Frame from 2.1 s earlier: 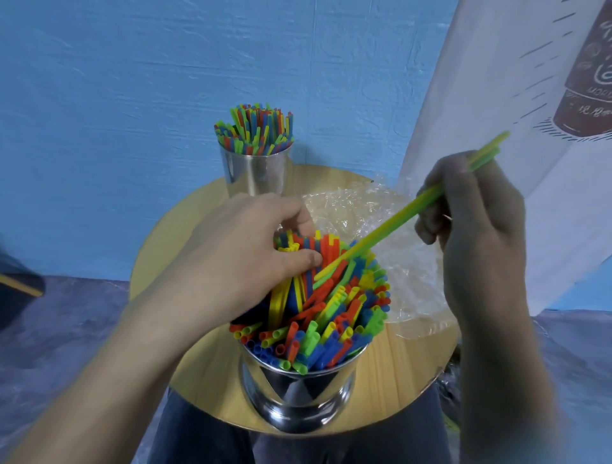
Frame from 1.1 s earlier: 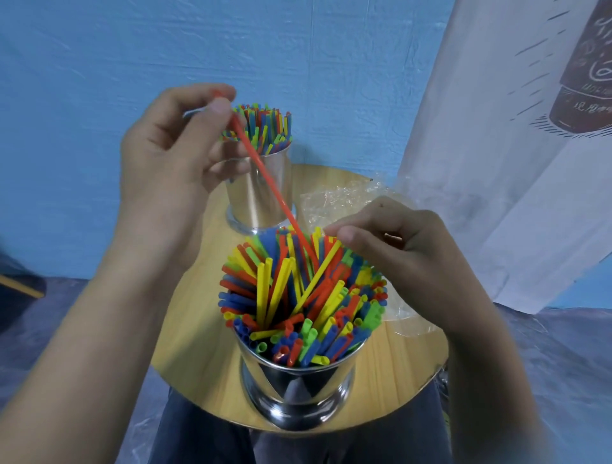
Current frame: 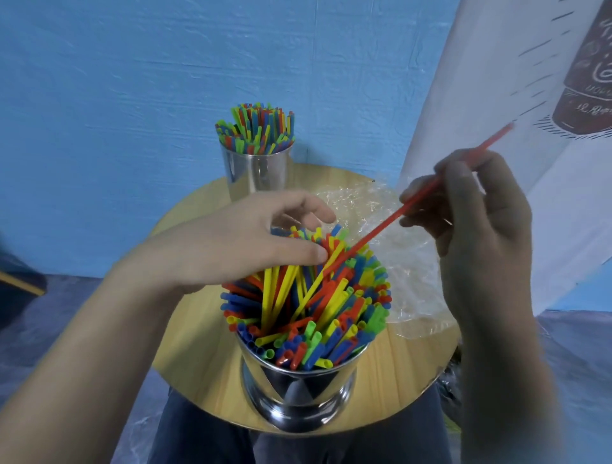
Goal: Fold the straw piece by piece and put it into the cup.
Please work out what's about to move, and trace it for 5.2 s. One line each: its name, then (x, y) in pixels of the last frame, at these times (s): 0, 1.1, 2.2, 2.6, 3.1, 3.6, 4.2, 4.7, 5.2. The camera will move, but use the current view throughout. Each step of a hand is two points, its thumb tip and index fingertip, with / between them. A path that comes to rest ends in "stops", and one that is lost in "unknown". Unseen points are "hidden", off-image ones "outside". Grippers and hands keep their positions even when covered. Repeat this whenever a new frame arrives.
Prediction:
red straw: (413, 202) (326, 259) hidden hidden hidden hidden hidden hidden hidden
blue straw: hidden (277, 174) (344, 218) hidden hidden hidden hidden hidden hidden
blue straw: hidden hidden hidden hidden hidden hidden (313, 238) (285, 166) (316, 166)
steel cup of colorful straws: (300, 374) (300, 374) (300, 374) (292, 361) (293, 375) stops
left hand: (333, 259)/(340, 230) (228, 67)/(228, 74) (281, 226)/(307, 233) (275, 217)/(294, 224) (318, 248)/(307, 244) (317, 244)/(304, 245) (321, 229)/(317, 228) (250, 105)/(251, 89) (224, 126)/(215, 130)
right hand: (452, 169)/(435, 178) (343, 222)/(331, 229) (334, 205)/(357, 166) (355, 213)/(327, 212) (341, 236)/(318, 248) (332, 233)/(318, 237) (334, 234)/(329, 227) (342, 227)/(326, 219) (371, 198)/(364, 182)

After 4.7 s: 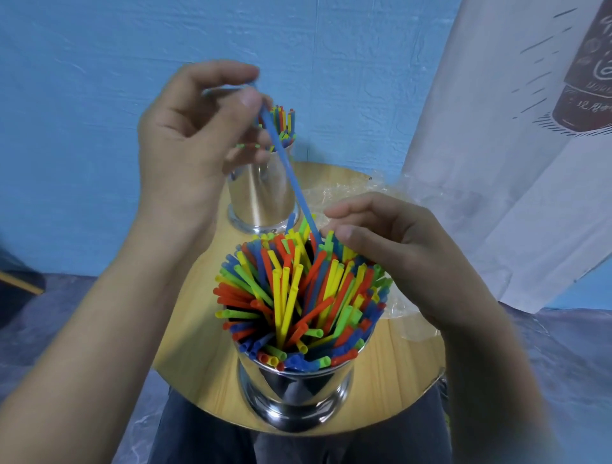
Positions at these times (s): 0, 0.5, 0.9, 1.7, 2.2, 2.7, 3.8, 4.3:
blue straw: (287, 165) (319, 165) (421, 183) hidden hidden hidden hidden hidden
steel cup of colorful straws: (296, 376) (296, 376) (296, 376) (296, 376) (299, 367) stops
left hand: (252, 102)/(253, 86) (225, 123)/(215, 128) (310, 215)/(316, 211) (319, 239)/(329, 229) (308, 260)/(309, 248) (310, 240)/(300, 240) (324, 233)/(318, 223) (318, 194)/(320, 181)
right hand: (345, 227)/(328, 219) (375, 197)/(368, 181) (461, 154)/(431, 168) (360, 210)/(338, 224) (335, 229)/(322, 229) (348, 228)/(324, 224) (351, 228)/(333, 227) (347, 223)/(327, 223)

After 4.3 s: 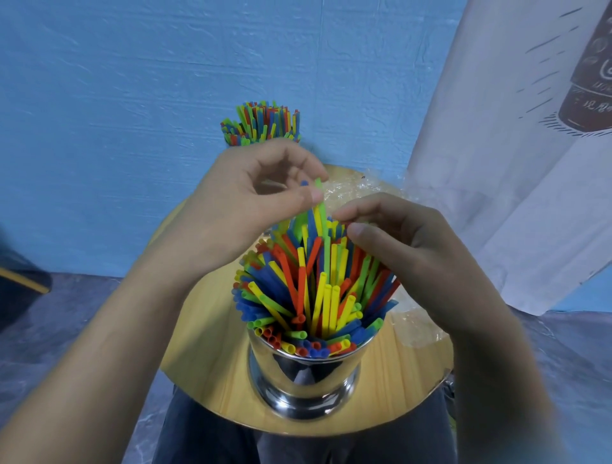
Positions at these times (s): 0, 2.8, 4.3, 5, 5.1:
green and yellow straws: (322, 220) (418, 205) hidden hidden hidden
yellow straw: hidden hidden (449, 171) (376, 234) hidden
left hand: (325, 195)/(326, 182) (335, 223)/(346, 216) (310, 207)/(321, 187) (346, 236)/(349, 233) (346, 235)/(350, 232)
right hand: (352, 224)/(333, 223) (454, 155)/(433, 186) (519, 145)/(500, 154) (368, 219)/(368, 204) (376, 214)/(364, 215)

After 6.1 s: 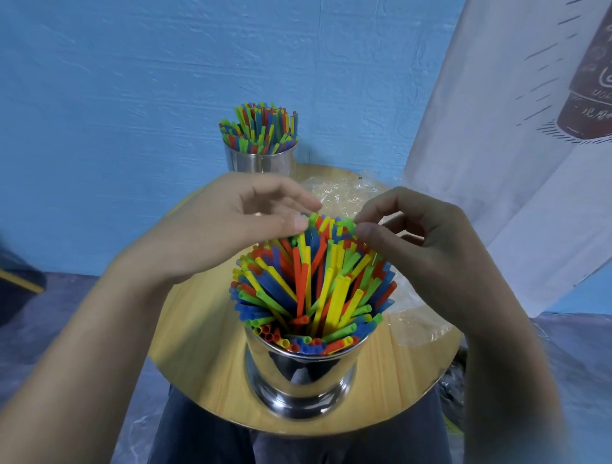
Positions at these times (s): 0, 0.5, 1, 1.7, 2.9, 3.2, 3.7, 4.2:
small bunch of blue straws: hidden hidden hidden (340, 236) (309, 151) (292, 140) (455, 179) (369, 230)
left hand: (313, 223)/(319, 210) (343, 238)/(337, 224) (344, 237)/(348, 226) (345, 230)/(344, 227) (284, 76)/(276, 56) (190, 86)/(183, 76) (308, 223)/(310, 198) (302, 232)/(314, 225)
right hand: (360, 225)/(360, 233) (370, 226)/(347, 236) (376, 229)/(357, 240) (377, 229)/(357, 240) (332, 219)/(330, 223) (368, 188)/(358, 186) (512, 142)/(486, 167) (359, 223)/(358, 207)

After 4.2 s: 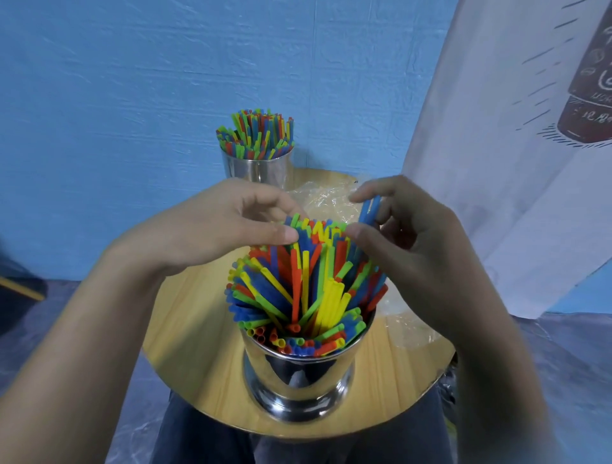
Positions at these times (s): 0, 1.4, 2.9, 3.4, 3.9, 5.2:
red straw: hidden hidden hidden hidden (321, 253) (285, 183)
left hand: (297, 235)/(308, 229) (327, 253)/(332, 235) (334, 259)/(339, 239) (330, 260)/(329, 245) (340, 231)/(327, 222) (196, 138)/(192, 140)
right hand: (351, 226)/(350, 210) (361, 228)/(344, 236) (356, 230)/(343, 239) (357, 231)/(344, 241) (357, 230)/(343, 241) (361, 209)/(350, 215)

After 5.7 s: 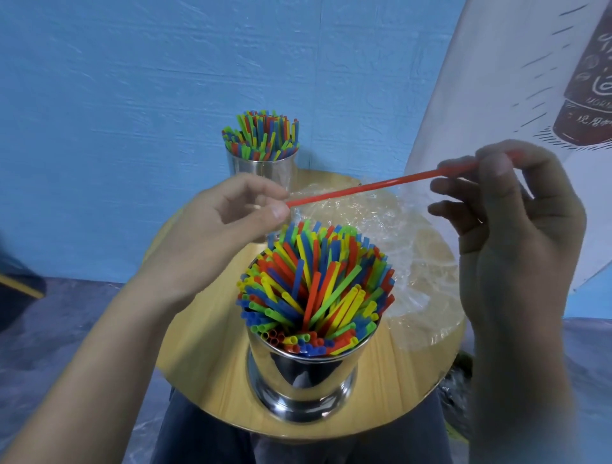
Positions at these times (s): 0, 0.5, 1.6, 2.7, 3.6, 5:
red straw: (402, 180) (363, 231) hidden hidden hidden hidden
left hand: (289, 213)/(288, 204) (320, 235)/(311, 232) (269, 147)/(265, 132) (325, 247)/(325, 242) (328, 248)/(335, 232) (338, 245)/(338, 231)
right hand: (485, 159)/(479, 159) (381, 203)/(375, 194) (349, 231)/(338, 235) (355, 231)/(335, 247) (360, 224)/(342, 226) (348, 234)/(345, 239)

